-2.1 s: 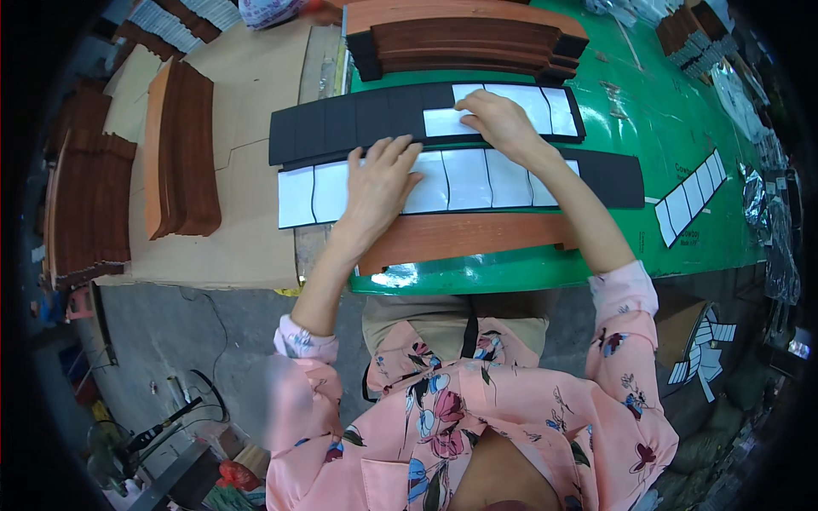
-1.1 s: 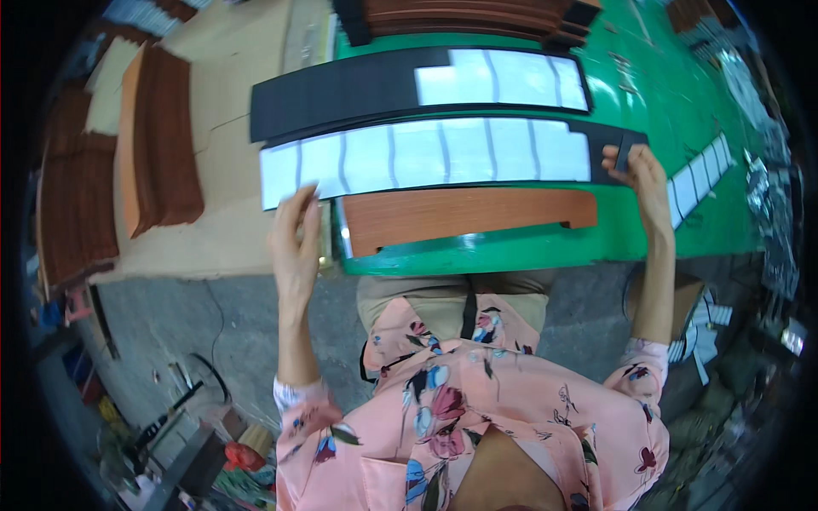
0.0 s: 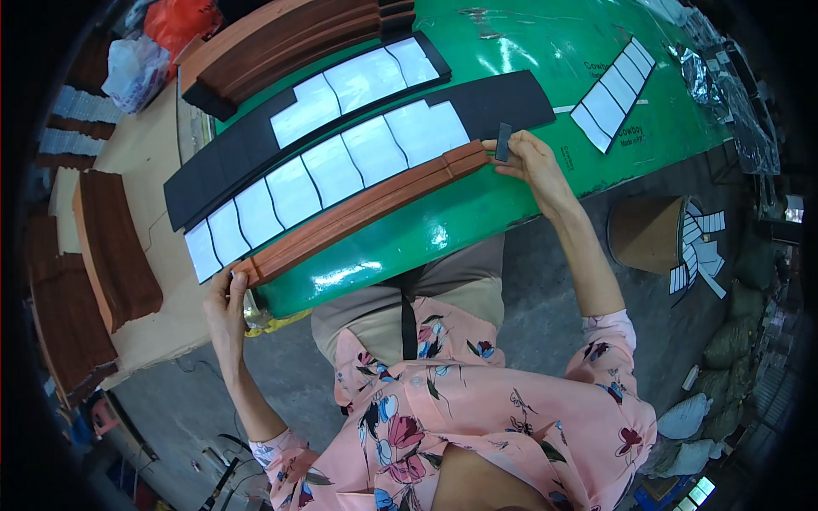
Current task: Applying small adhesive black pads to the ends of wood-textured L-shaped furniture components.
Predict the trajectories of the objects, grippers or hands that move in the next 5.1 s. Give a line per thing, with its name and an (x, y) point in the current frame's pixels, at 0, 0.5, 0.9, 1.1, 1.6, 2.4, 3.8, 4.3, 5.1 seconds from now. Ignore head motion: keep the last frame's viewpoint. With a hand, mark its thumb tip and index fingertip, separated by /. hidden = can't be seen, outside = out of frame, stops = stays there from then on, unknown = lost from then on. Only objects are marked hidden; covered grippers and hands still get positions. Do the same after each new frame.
wood-textured furniture panel: (364, 201) (365, 205) (366, 205) (366, 205) (350, 212) stops
small black adhesive pad: (504, 142) (498, 174) (530, 177) (530, 174) (469, 158) (450, 162) (468, 154) stops
left hand: (241, 273)/(237, 266) (244, 287)/(229, 269) (245, 287)/(217, 266) (299, 271)/(290, 244) (445, 182)/(438, 161) (447, 175)/(439, 162) (454, 172)/(455, 156) stops
right hand: (512, 142)/(503, 150) (508, 177)/(498, 181) (538, 179)/(526, 180) (542, 172)/(532, 174) (481, 165)/(476, 150) (476, 163)/(468, 148) (482, 162)/(478, 143) stops

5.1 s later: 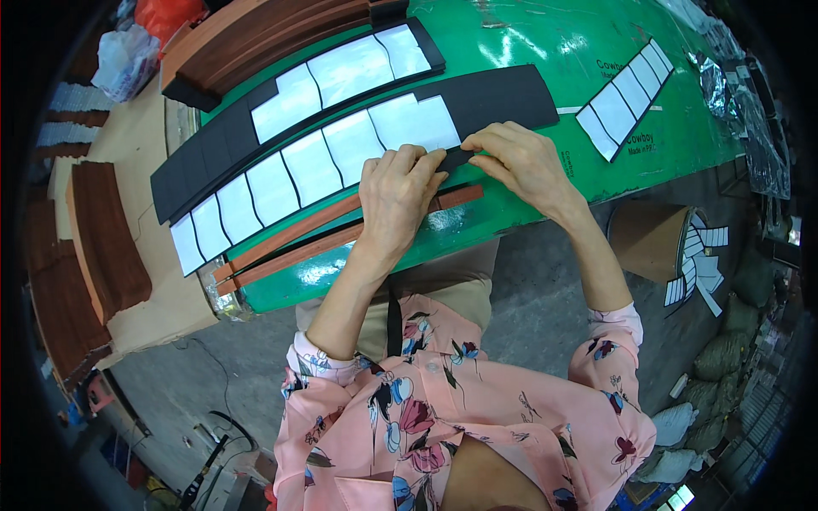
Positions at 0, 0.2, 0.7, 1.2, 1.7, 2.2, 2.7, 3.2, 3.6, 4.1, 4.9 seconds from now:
wood-textured furniture panel: (335, 212) (336, 211) (338, 210) (337, 210) (338, 210) (296, 228) (292, 230) (296, 230) (300, 226) (312, 222) (331, 213)
small black adhesive pad: hidden hidden hidden (428, 94) (429, 87) (398, 92) (219, 276) (223, 273) stops
left hand: (440, 178)/(440, 153) (440, 179)/(440, 155) (432, 181)/(457, 157) (434, 185)/(460, 158) (440, 184)/(462, 155) (317, 258)/(312, 240) (236, 280)/(226, 262) stops
right hand: (477, 162)/(474, 146) (478, 162)/(474, 147) (480, 161)/(474, 146) (444, 103)/(442, 94) (444, 96)/(443, 91) (415, 92)/(404, 84) (245, 271)/(235, 257) (250, 268)/(237, 257) (249, 266)/(237, 256) (249, 266)/(236, 256) (263, 265)/(244, 261)

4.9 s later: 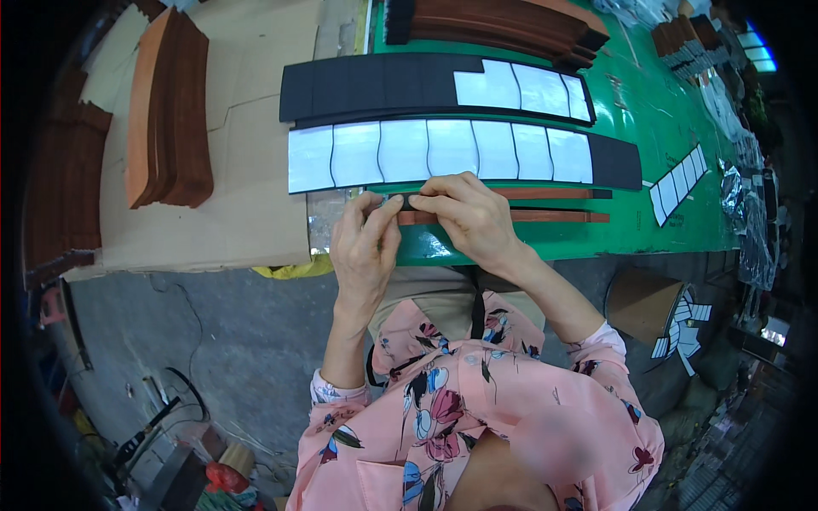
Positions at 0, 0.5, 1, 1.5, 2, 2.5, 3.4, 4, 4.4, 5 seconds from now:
small black adhesive pad: hidden hidden (453, 65) (548, 67) (609, 225) (593, 220) (599, 218) (600, 218) (596, 218) (605, 218)
left hand: (388, 217)/(394, 198) (380, 149)/(385, 127) (431, 112)/(439, 95) (417, 106)/(430, 86) (582, 233)/(588, 213) (576, 226)/(581, 211) (579, 225)/(586, 211) (576, 226)/(591, 215) (578, 232)/(594, 219) (546, 238)/(567, 222)
right hand: (438, 213)/(422, 201) (480, 80)/(479, 71) (472, 75)/(467, 68) (559, 65)/(545, 67) (608, 230)/(611, 216) (595, 226)/(599, 214) (600, 223)/(606, 208) (600, 227)/(604, 214) (607, 231)/(604, 218) (610, 157)/(608, 150)

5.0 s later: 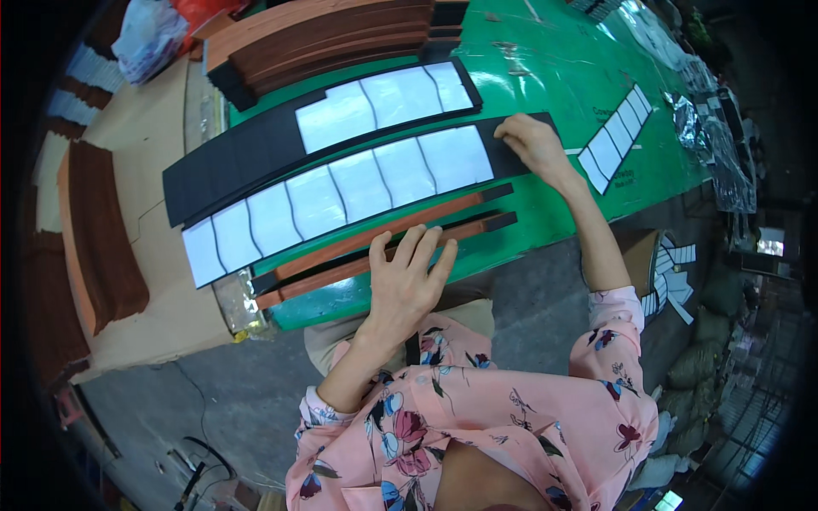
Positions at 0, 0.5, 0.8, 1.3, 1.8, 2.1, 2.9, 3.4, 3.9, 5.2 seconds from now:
small black adhesive pad: hidden (500, 164) (502, 163) (514, 163) (515, 161) (508, 163) (520, 230) (521, 222) (325, 352) (263, 327)
left hand: (431, 265)/(449, 242) (454, 262)/(475, 240) (452, 254)/(475, 232) (447, 263)/(472, 240) (436, 272)/(458, 251) (432, 294)/(449, 273) (275, 305)/(254, 288) (297, 307)/(281, 296) (356, 346)/(332, 325) (302, 312)/(278, 291)
right hand: (507, 138)/(502, 131) (489, 176)/(499, 158) (501, 168)/(501, 157) (510, 160)/(498, 154) (507, 168)/(503, 148) (509, 169)/(501, 147) (518, 236)/(526, 206) (523, 231)/(530, 200) (375, 320)/(354, 302) (322, 304)/(301, 292)

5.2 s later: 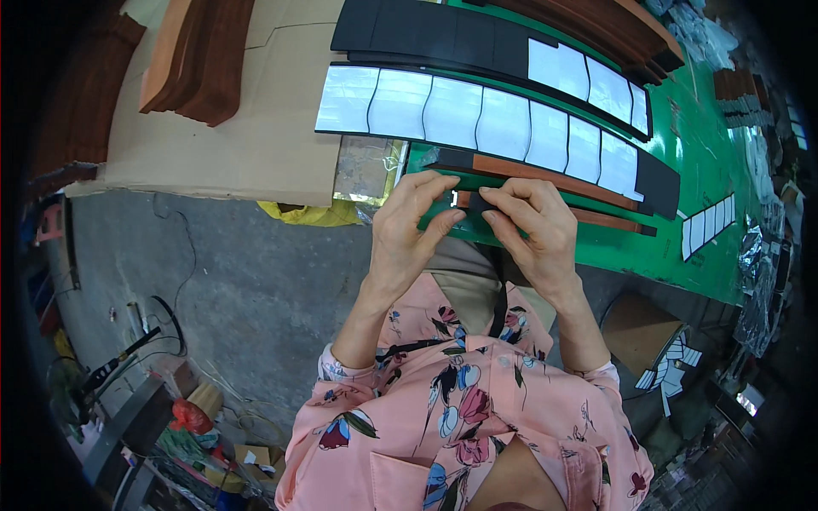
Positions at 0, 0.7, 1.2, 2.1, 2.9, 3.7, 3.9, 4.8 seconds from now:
wood-textured furniture panel: (550, 178) (550, 178) (550, 178) (550, 178) (550, 178) (558, 181) (547, 181) (538, 196)
wood-textured furniture panel: (575, 215) (576, 213) (577, 213) (574, 213) (561, 210) (555, 196) (545, 195) (537, 207)
small black adhesive pad: (481, 202) (459, 198) (460, 197) (468, 200) (513, 198) stops
left hand: (458, 216)/(453, 179) (459, 213)/(455, 186) (457, 212)/(455, 187) (452, 213)/(452, 186) (434, 209)/(434, 186) (416, 187)/(401, 125) (420, 182)/(399, 128) (402, 186)/(401, 164)

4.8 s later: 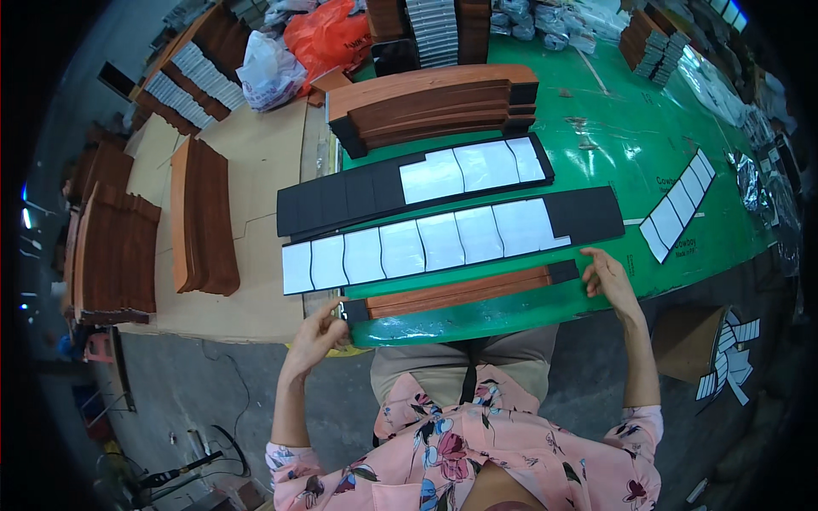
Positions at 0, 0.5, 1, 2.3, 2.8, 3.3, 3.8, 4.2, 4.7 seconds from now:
wood-textured furniture panel: (460, 289) (460, 295) (454, 186) (429, 67) (427, 70) (409, 70) stops
wood-textured furniture panel: (463, 298) (461, 306) hidden (431, 89) (429, 91) hidden hidden hidden hidden
left hand: (343, 318)/(346, 302) (336, 296)/(356, 306) (312, 223)/(305, 196) (320, 104)/(325, 100) (315, 107)/(323, 108) (304, 112)/(310, 109) (206, 269)/(172, 259) (202, 258)/(174, 248) (203, 275)/(226, 269)
right hand: (592, 258)/(583, 252) (576, 256)/(568, 273) (602, 177)/(593, 169) (539, 64)/(536, 70) (533, 65)/(532, 69) (556, 66)/(557, 75) (603, 188)/(588, 183) (475, 236)/(466, 235) (241, 254)/(252, 254)

